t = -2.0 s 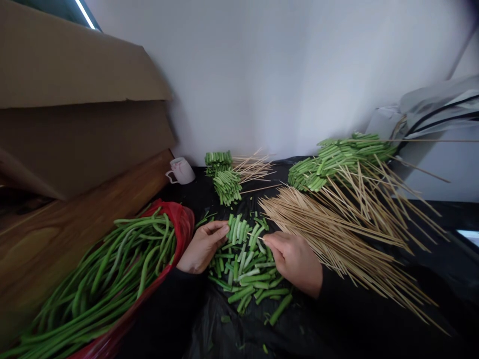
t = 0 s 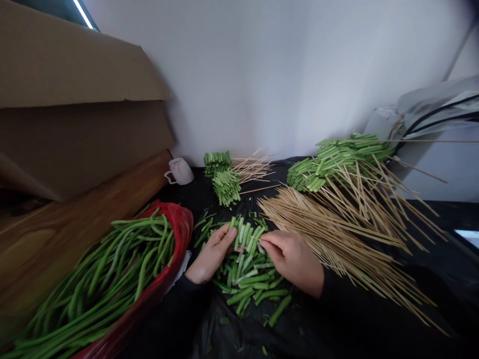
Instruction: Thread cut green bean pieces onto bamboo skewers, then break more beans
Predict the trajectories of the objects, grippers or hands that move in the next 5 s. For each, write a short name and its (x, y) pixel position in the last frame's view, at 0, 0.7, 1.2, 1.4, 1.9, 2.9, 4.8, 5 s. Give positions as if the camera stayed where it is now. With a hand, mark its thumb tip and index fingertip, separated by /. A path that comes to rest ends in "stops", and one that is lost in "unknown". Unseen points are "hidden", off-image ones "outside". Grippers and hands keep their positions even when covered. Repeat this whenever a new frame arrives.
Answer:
bamboo skewer full of bean pieces: (247, 236) (235, 224) (237, 199) (237, 184) (221, 159) stops
short green bean piece: (232, 225) (219, 218) (222, 196) hidden hidden hidden hidden hidden
left hand: (240, 230)/(243, 238) (233, 224)/(230, 218) (217, 215)/(224, 217) (212, 214)/(224, 216) (210, 214)/(224, 219) (216, 215)/(228, 224) (230, 222)/(233, 227) (229, 222)/(233, 227)
right hand: (264, 242)/(259, 246) (275, 233)/(276, 241) (289, 203)/(286, 209) (287, 185)/(282, 186) (257, 161)/(251, 159) (246, 168)/(243, 168) unknown

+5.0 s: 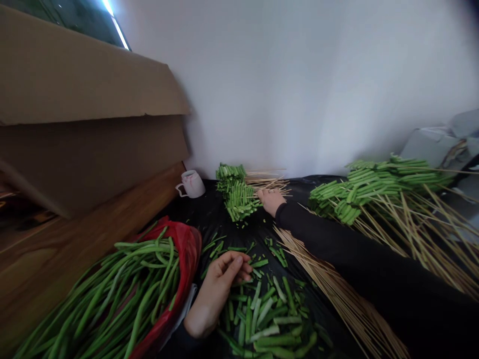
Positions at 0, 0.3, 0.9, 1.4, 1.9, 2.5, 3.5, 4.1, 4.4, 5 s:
second bamboo skewer full of bean pieces: (250, 207) (255, 221) stops
thin bamboo skewer: hidden hidden hidden hidden hidden (343, 312) (335, 283) (345, 312) (322, 293) (305, 264)
left hand: (247, 256)/(250, 261) (248, 257)/(249, 262) (233, 250)/(238, 252) (223, 245)/(230, 250) (248, 241)/(255, 235) (248, 249)/(249, 249) (251, 250)/(252, 251) (255, 254)/(257, 255) (264, 266)/(263, 262) (254, 247)/(253, 243)
right hand: (261, 205)/(261, 196) (260, 206)/(260, 197) (293, 218)/(299, 215) (304, 260)/(303, 264) (323, 259)/(318, 260) (322, 259)/(325, 266) (330, 268)/(330, 274) (317, 277)/(307, 262) (306, 279)/(295, 265) (310, 273)/(295, 261)

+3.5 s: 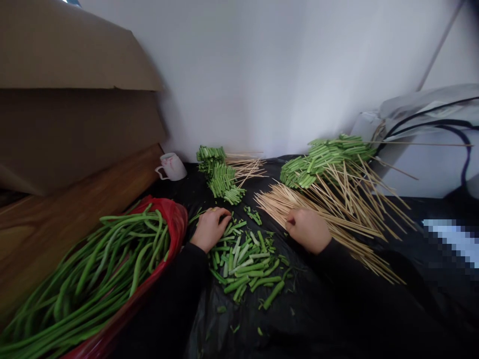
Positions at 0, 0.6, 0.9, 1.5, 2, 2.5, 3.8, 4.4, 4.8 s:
thin bamboo skewer: (293, 231) (296, 244) (280, 232) (270, 216) (266, 222) (266, 224) (266, 231) stops
cut green bean piece: hidden hidden hidden (225, 211) (228, 209) (232, 213) (244, 217) (229, 211) (243, 216)
left hand: (230, 217)/(232, 218) (233, 218)/(235, 219) (241, 227)/(241, 225) (232, 211)/(232, 209) (229, 209)/(232, 205) (233, 212)/(236, 209) (243, 219)/(241, 219) (231, 212)/(229, 213) (241, 218)/(239, 217)
right hand: (290, 221)/(291, 226) (279, 225)/(273, 218) (269, 223)/(263, 218) (273, 221)/(263, 215) (273, 226)/(262, 219) (274, 228)/(261, 222) (268, 232)/(259, 232) stops

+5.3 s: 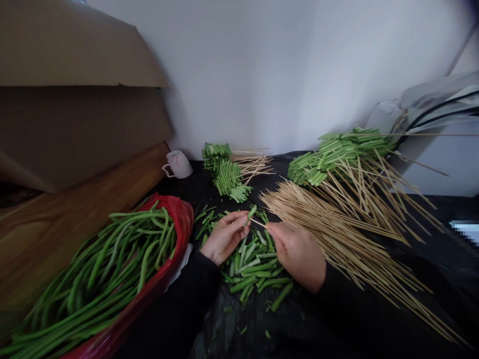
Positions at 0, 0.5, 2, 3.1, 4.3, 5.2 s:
thin bamboo skewer: (274, 230) (275, 232) (280, 219) (276, 220) (271, 229) (271, 231)
cut green bean piece: (251, 213) (253, 215) (272, 214) (267, 214) (263, 225) (263, 226)
pale green bean piece: hidden hidden (261, 237) (256, 219) (242, 214) (245, 217)
left hand: (250, 218)/(248, 214) (252, 220)/(250, 217) (267, 244)/(261, 244) (257, 224)/(251, 222) (245, 218)/(244, 214) (247, 223)/(245, 219)
right hand: (275, 231)/(265, 231) (274, 233)/(264, 233) (282, 222)/(274, 223) (278, 223)/(273, 225) (275, 232)/(266, 232) (275, 233)/(266, 235)

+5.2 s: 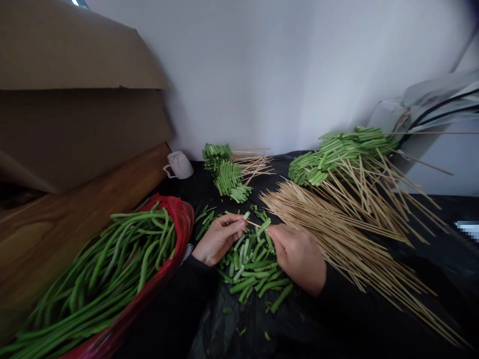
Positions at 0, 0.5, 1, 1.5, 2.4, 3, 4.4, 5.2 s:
cut green bean piece: (263, 227) (259, 223) (264, 228) (265, 218) (261, 221) (259, 225) (254, 221) (252, 221)
pale green bean piece: (245, 217) (241, 213) (252, 223) (260, 217) (256, 221) (254, 224) (249, 220) (247, 221)
left hand: (247, 224)/(245, 220) (242, 217)/(241, 214) (254, 228)/(253, 225) (258, 231)/(254, 230) (240, 216)/(240, 214) (240, 217)/(244, 214) (238, 215)/(239, 214) (247, 222)/(247, 225)

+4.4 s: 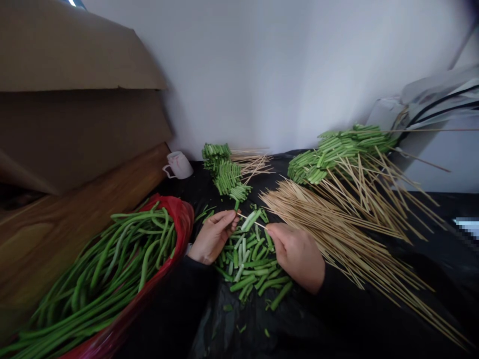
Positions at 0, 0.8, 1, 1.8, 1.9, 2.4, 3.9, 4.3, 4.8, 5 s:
dark green bean piece: (237, 208) (244, 216) (244, 214) (245, 214) (245, 213) (245, 215) (243, 221) stops
small green bean piece: hidden hidden hidden (225, 228) (225, 228) (230, 211) (235, 216) (234, 216) (239, 222) (239, 222)
left hand: (238, 214)/(238, 213) (246, 221)/(246, 224) (238, 214)/(241, 217) (221, 231)/(226, 226) (222, 230)/(226, 225) (230, 214)/(231, 211) (237, 218)/(236, 214) (235, 219)/(234, 217) (241, 224)/(238, 223) (242, 225)/(238, 223)

